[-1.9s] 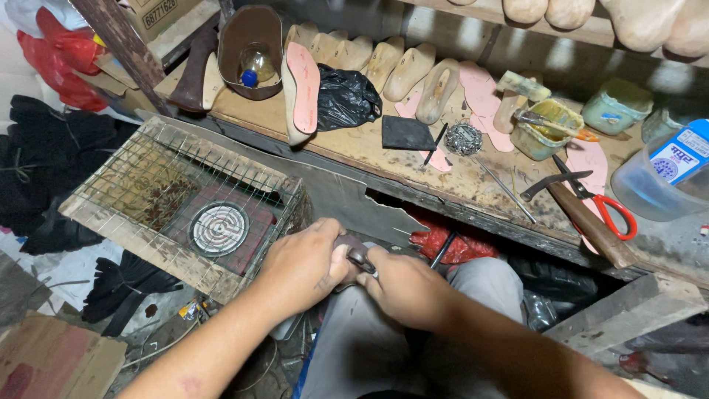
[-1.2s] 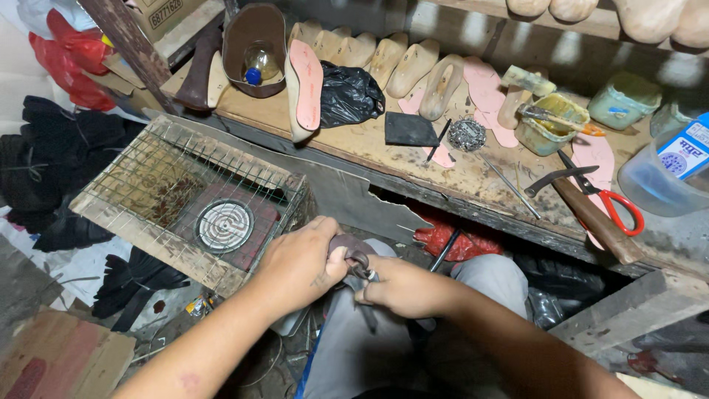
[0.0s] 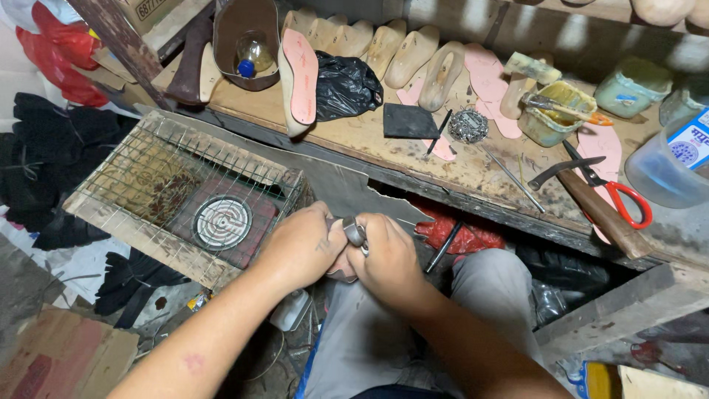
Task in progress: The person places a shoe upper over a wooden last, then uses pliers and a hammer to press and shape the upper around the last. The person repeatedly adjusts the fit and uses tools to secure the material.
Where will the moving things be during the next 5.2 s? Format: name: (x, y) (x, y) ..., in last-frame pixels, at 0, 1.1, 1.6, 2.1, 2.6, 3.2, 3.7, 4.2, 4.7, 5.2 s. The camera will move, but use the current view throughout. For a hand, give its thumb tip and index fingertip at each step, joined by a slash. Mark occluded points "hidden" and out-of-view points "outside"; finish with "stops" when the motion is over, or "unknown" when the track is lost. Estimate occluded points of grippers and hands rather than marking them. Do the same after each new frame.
wooden last with brown leather shoe upper: (343, 255) (353, 250) (349, 249) (345, 247) (343, 250) (340, 249) (339, 251) (341, 246) (375, 201) (399, 263)
metal pincer pliers with grey handles: (358, 238) (368, 275) (349, 271) (340, 268) (338, 274) (337, 277) (330, 284) (459, 176) (480, 178) (480, 178)
cobbler's hammer with wooden handle: (593, 204) (593, 204) (593, 204) (593, 204) (593, 204) (593, 204) (593, 204) (593, 204) (614, 214) (588, 205)
left hand: (342, 225)/(326, 228) (345, 261)/(336, 242) (339, 258)/(334, 236) (333, 251)/(321, 234) (330, 257)/(319, 238) (328, 258)/(316, 238) (326, 260)/(308, 237) (327, 251)/(314, 201) (386, 220)/(367, 181) (410, 266)/(418, 242)
right hand: (352, 243)/(359, 222) (374, 301)/(372, 283) (354, 294)/(362, 276) (346, 285)/(357, 275) (336, 288)/(352, 281) (326, 294)/(329, 281) (321, 304)/(329, 283) (462, 194)/(473, 169) (523, 188)/(544, 166) (561, 231)/(590, 211)

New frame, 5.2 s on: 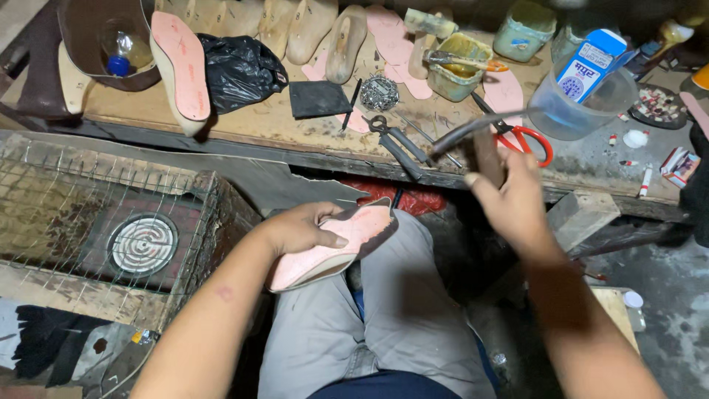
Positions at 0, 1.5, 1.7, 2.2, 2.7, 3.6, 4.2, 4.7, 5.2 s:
wooden last with brown leather shoe upper: (332, 246) (350, 248) (355, 249) (368, 279) (327, 259) (316, 248) (337, 249) (323, 250) (265, 261)
cobbler's hammer with wooden handle: (485, 153) (449, 272) (507, 275) (524, 259) (380, 256) (315, 241) (403, 245) (351, 241) (469, 142)
left hand: (342, 246)/(349, 220) (353, 249)/(361, 244) (354, 245)/(364, 240) (389, 271)/(395, 245) (310, 259)/(291, 230) (312, 248)/(299, 219) (311, 249)/(297, 230) (305, 249)/(288, 230) (256, 243)/(239, 201)
right hand: (473, 181)/(495, 157) (432, 296)/(444, 295) (467, 281)/(467, 287) (494, 289)/(498, 269) (390, 289)/(391, 251) (356, 273)/(362, 254) (377, 263)/(371, 273) (367, 271)/(374, 254) (477, 168)/(498, 142)

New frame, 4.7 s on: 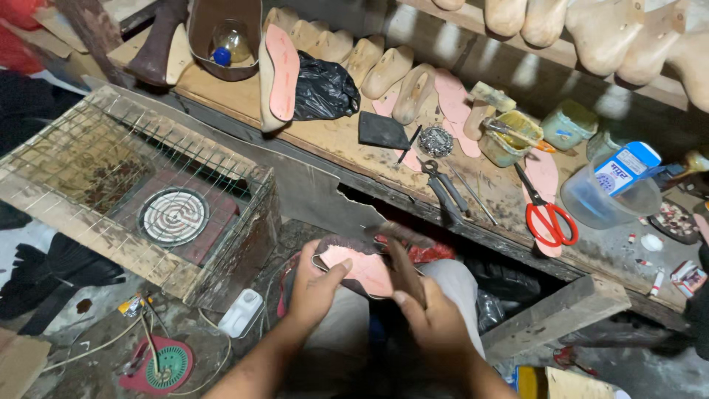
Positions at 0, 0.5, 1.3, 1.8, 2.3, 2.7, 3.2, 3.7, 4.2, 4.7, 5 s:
wooden last with brown leather shoe upper: (361, 267) (327, 260) (349, 264) (355, 230) (343, 239) (331, 222) (321, 226) (312, 220) (317, 226) (320, 259) (310, 240)
cobbler's hammer with wooden handle: (403, 264) (510, 208) (513, 214) stops
left hand: (346, 262)/(333, 240) (325, 241)/(318, 202) (334, 237)/(344, 228) (358, 259)/(335, 225) (317, 222)/(341, 213) (296, 190)/(328, 191) (286, 194)/(320, 194) (274, 209)/(299, 196) (301, 224)/(301, 215) (306, 278)/(330, 261) (294, 256)/(304, 251)
right hand: (402, 296)/(408, 284) (509, 233)/(532, 215) (359, 228)/(364, 209) (365, 222)/(385, 202) (374, 238)/(367, 233) (371, 240)/(365, 233) (356, 257)/(355, 244) (356, 255)/(365, 240) (355, 257)/(358, 238) (286, 220)/(267, 219) (362, 262)/(344, 254)

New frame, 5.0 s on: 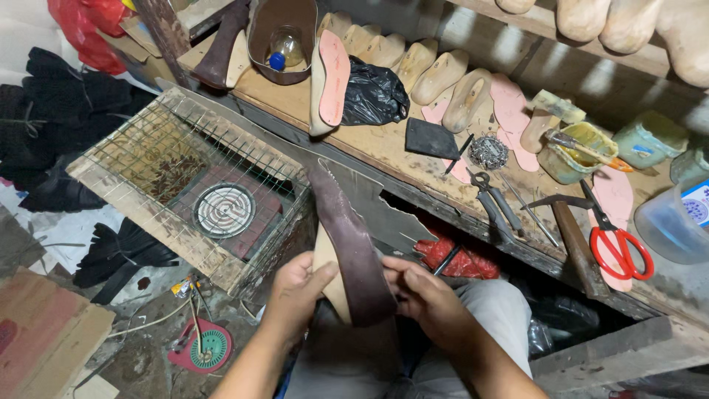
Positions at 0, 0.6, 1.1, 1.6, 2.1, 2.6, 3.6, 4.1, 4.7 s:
wooden last with brown leather shoe upper: (349, 249) (260, 223) (95, 299) (197, 222) (206, 221) (206, 222) (309, 271) (443, 303) (483, 295)
metal pincer pliers with grey handles: (495, 204) (495, 204) (495, 204) (495, 204) (495, 204) (496, 191) (519, 232) (532, 276) (503, 322)
left hand: (333, 265)/(342, 260) (247, 260)/(234, 246) (96, 323)/(72, 340) (184, 253)/(175, 248) (192, 250)/(180, 259) (184, 254)/(178, 250) (289, 246)/(286, 262) (458, 294)/(464, 271) (493, 304)/(516, 264)
right hand: (401, 277)/(383, 266) (370, 281)/(366, 264) (456, 274)/(462, 263) (461, 272)/(468, 265) (500, 223)/(512, 207) (494, 210)/(514, 188) (502, 233)/(499, 218) (502, 288)/(516, 265) (506, 334)/(488, 314)

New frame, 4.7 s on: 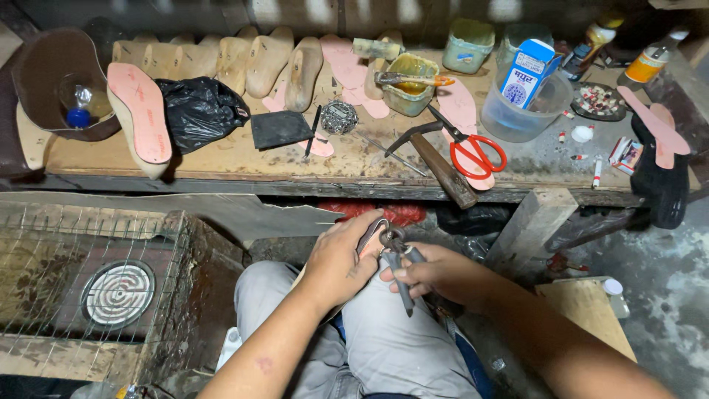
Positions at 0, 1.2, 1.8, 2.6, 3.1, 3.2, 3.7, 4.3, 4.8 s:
wooden last with brown leather shoe upper: (360, 253) (356, 248) (313, 283) (359, 247) (365, 248) (365, 248) (367, 251) (370, 252) (368, 246)
metal pincer pliers with grey handles: (400, 264) (403, 254) (410, 253) (393, 249) (391, 260) (389, 258) (384, 266) (396, 267) (383, 264)
left hand: (372, 256)/(376, 211) (354, 257)/(355, 220) (376, 275)/(380, 234) (364, 254)/(359, 230) (371, 261)/(366, 235) (369, 262)/(365, 234) (364, 255)/(368, 229) (374, 265)/(367, 230) (366, 252)/(366, 231)
right hand: (401, 274)/(388, 263) (397, 260)/(387, 271) (418, 276)/(427, 265) (399, 268)/(400, 243) (390, 269)/(399, 259) (386, 264)/(391, 252) (399, 290)/(402, 274) (391, 276)/(399, 264) (396, 289)/(400, 274)

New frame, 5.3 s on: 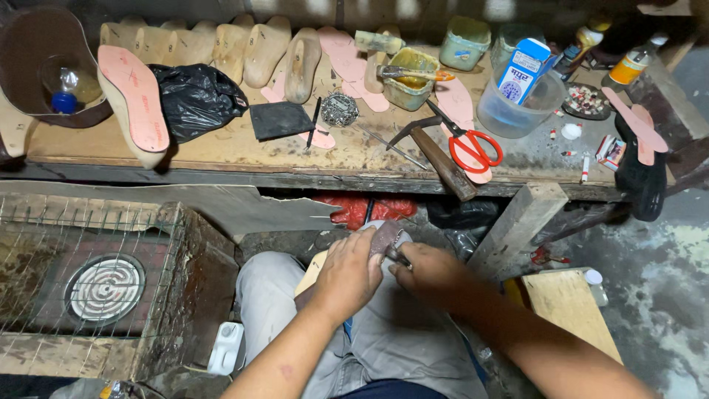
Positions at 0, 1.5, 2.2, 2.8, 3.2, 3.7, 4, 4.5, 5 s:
metal pincer pliers with grey handles: (399, 257) (395, 247) (406, 249) (402, 252) (409, 248) (411, 250) (403, 246) (402, 249) (402, 257)
left hand: (378, 259)/(373, 227) (383, 242)/(377, 224) (390, 248)/(383, 229) (392, 248)/(384, 225) (395, 250)/(385, 227) (398, 254)/(391, 228) (393, 244)/(386, 223) (394, 246)/(389, 225) (394, 249)/(391, 228)
right hand: (397, 268)/(401, 256) (413, 257)/(411, 249) (421, 268)/(421, 258) (421, 263)/(417, 252) (424, 262)/(427, 253) (425, 264)/(428, 255) (417, 254)/(416, 245) (417, 261)/(417, 251) (417, 265)/(417, 258)

